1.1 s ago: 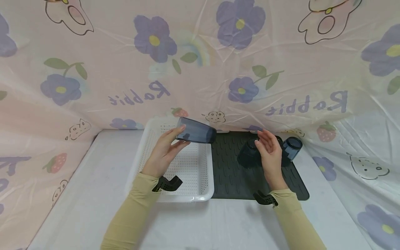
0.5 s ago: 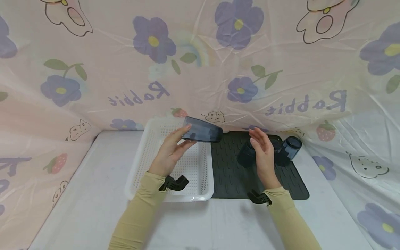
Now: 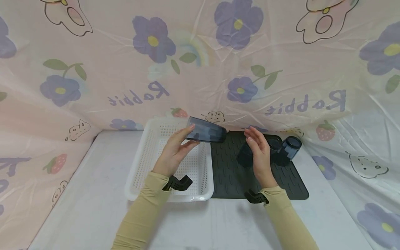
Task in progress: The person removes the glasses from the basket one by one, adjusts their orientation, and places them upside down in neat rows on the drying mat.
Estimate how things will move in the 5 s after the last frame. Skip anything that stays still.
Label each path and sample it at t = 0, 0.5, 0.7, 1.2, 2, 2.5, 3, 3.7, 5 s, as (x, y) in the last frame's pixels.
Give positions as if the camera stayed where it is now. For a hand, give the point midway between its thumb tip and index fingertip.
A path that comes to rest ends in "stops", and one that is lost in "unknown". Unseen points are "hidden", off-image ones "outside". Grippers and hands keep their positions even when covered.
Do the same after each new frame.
dark blue translucent glass: (206, 131) (212, 133) (214, 134) (216, 136) (218, 138) (223, 135) (232, 135) (234, 140) (228, 149)
left hand: (195, 128) (200, 130) (202, 131) (204, 132) (206, 133) (204, 136) (192, 137) (169, 129) (164, 131)
right hand: (252, 133) (244, 134) (243, 134) (241, 135) (234, 138) (241, 133) (249, 130) (244, 133) (233, 143)

